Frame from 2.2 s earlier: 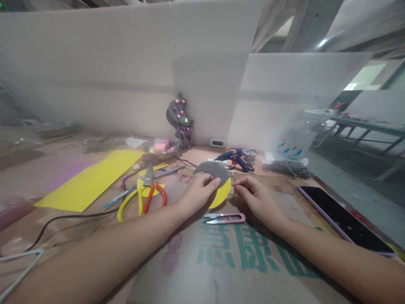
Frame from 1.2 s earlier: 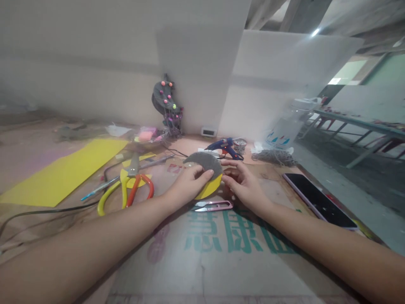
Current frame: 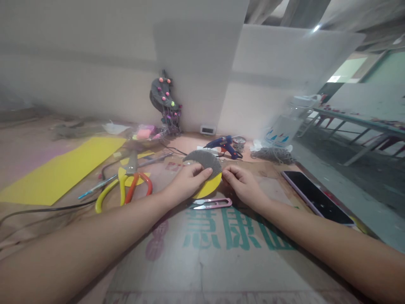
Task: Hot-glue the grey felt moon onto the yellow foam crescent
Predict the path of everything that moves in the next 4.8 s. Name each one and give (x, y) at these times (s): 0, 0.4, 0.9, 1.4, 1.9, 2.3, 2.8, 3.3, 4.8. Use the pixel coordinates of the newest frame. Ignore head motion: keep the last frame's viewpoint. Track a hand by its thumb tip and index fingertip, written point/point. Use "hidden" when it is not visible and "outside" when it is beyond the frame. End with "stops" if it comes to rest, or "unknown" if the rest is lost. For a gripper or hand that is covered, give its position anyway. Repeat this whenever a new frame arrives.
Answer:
blue hot glue gun: (223, 144) (223, 144) (223, 144) (223, 144) (223, 144) (223, 144) (223, 144) (223, 144) (256, 174)
left hand: (215, 170)/(204, 180) (212, 168)/(204, 179) (212, 170)/(211, 177) (207, 163)/(203, 175) (212, 170)/(205, 178) (209, 169)/(211, 173) (210, 166)/(207, 176) (209, 165)/(208, 172) (207, 164)/(205, 172)
right hand: (222, 170)/(225, 182) (216, 178)/(217, 176) (220, 184)/(221, 186) (229, 162)/(229, 165) (224, 168)/(225, 172) (225, 166)/(225, 172) (224, 167)/(224, 171) (228, 164)/(227, 170) (244, 182)/(243, 181)

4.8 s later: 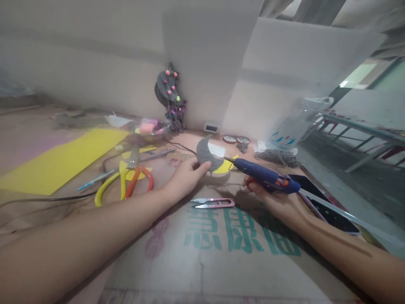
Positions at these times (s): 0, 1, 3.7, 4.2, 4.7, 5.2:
blue hot glue gun: (263, 176) hidden (253, 178) (255, 176) (256, 175) (258, 174)

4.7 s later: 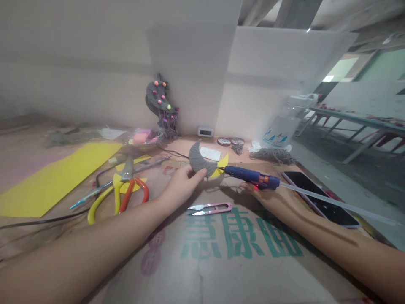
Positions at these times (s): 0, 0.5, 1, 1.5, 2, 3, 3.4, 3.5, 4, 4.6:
grey and yellow crescent moon: (206, 166) (206, 167) (206, 167) (205, 167) (208, 167) (207, 166) (206, 165) (205, 164) (207, 165) (212, 171)
blue hot glue gun: (249, 177) (251, 175) (252, 174) (250, 176) (251, 174) (223, 145) stops
left hand: (207, 170)/(204, 176) (207, 170)/(205, 176) (206, 172)/(206, 173) (206, 171)/(205, 174) (208, 171)/(207, 172) (207, 169)/(207, 174) (202, 163)/(201, 177) (203, 164)/(201, 180) (205, 167)/(201, 182) (210, 172)/(208, 170)
right hand: (244, 184)/(244, 185) (244, 180)/(248, 185) (244, 180)/(246, 182) (245, 181)/(244, 182) (244, 180)/(247, 183) (221, 151)/(224, 152) (239, 160)/(235, 153) (232, 172)/(228, 164) (226, 189)/(223, 193) (231, 169)/(236, 178)

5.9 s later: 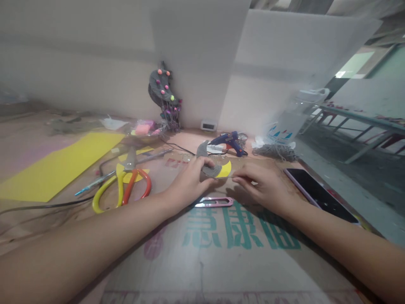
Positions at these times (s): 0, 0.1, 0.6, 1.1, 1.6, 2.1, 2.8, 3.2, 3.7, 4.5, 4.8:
grey and yellow crescent moon: (213, 170) (214, 171) (219, 170) (217, 172) (215, 176) (216, 177) (210, 169) (214, 168) (217, 168) (217, 168) (220, 168)
left hand: (216, 179)/(213, 168) (217, 179)/(213, 170) (219, 184)/(215, 177) (212, 168)/(214, 164) (212, 168)/(212, 152) (213, 169)/(214, 152) (206, 160)/(204, 147) (208, 160)/(206, 149) (216, 169)/(216, 170) (218, 172)/(212, 181) (220, 175)/(220, 180)
right hand: (235, 177)/(231, 180) (237, 171)/(233, 175) (235, 171)/(229, 166) (233, 174)/(229, 174) (231, 177)/(230, 180) (233, 175)/(230, 177) (247, 158)/(245, 165) (227, 174)/(235, 190) (231, 171)/(235, 182) (229, 170)/(230, 181) (223, 179)/(228, 186)

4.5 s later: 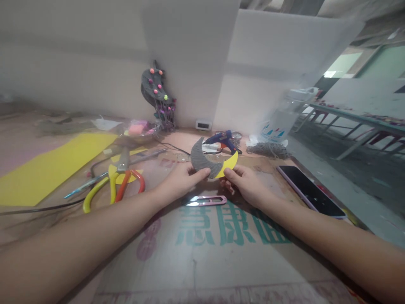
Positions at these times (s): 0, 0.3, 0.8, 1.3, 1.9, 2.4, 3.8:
grey and yellow crescent moon: (211, 167) (213, 167) (212, 167) (214, 166) (214, 165) (213, 163) (200, 158)
left hand: (211, 170)/(206, 180) (213, 174)/(213, 179) (209, 165)/(208, 160) (213, 176)/(210, 163) (203, 163)/(207, 158) (206, 162)/(205, 174) (199, 155)/(199, 170)
right hand: (221, 169)/(223, 179) (216, 178)/(222, 184) (224, 167)/(226, 177) (225, 166)/(228, 180) (223, 166)/(228, 181) (226, 169)/(226, 175) (220, 179)/(217, 183)

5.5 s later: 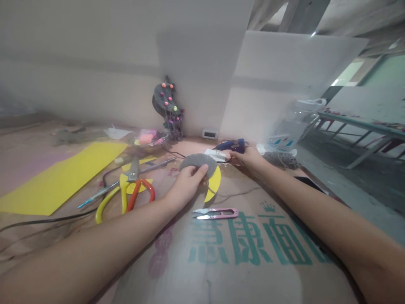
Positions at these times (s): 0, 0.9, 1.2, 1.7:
blue hot glue gun: (232, 147) (247, 180) (245, 182) (243, 184)
right hand: (229, 153)/(232, 153) (240, 188)/(238, 190) (237, 190)/(238, 193) (235, 191)/(237, 194)

